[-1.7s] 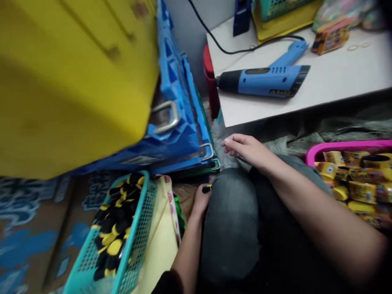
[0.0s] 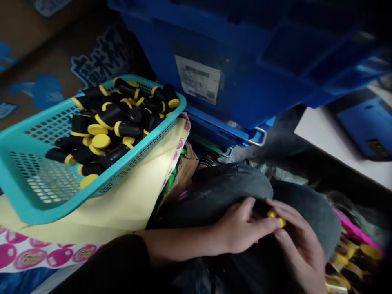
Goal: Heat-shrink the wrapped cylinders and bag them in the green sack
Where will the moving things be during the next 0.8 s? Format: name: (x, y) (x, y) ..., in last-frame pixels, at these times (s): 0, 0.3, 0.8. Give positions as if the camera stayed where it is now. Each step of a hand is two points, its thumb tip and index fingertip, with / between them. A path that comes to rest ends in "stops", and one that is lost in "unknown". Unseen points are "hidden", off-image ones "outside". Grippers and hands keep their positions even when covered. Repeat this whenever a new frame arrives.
black cylinder with yellow cap: (274, 218) (272, 221) (256, 213)
left hand: (286, 231)/(269, 222) (281, 228)/(261, 224) (265, 219)/(247, 210)
right hand: (278, 235)/(273, 213) (275, 231)/(272, 219) (274, 215)/(255, 200)

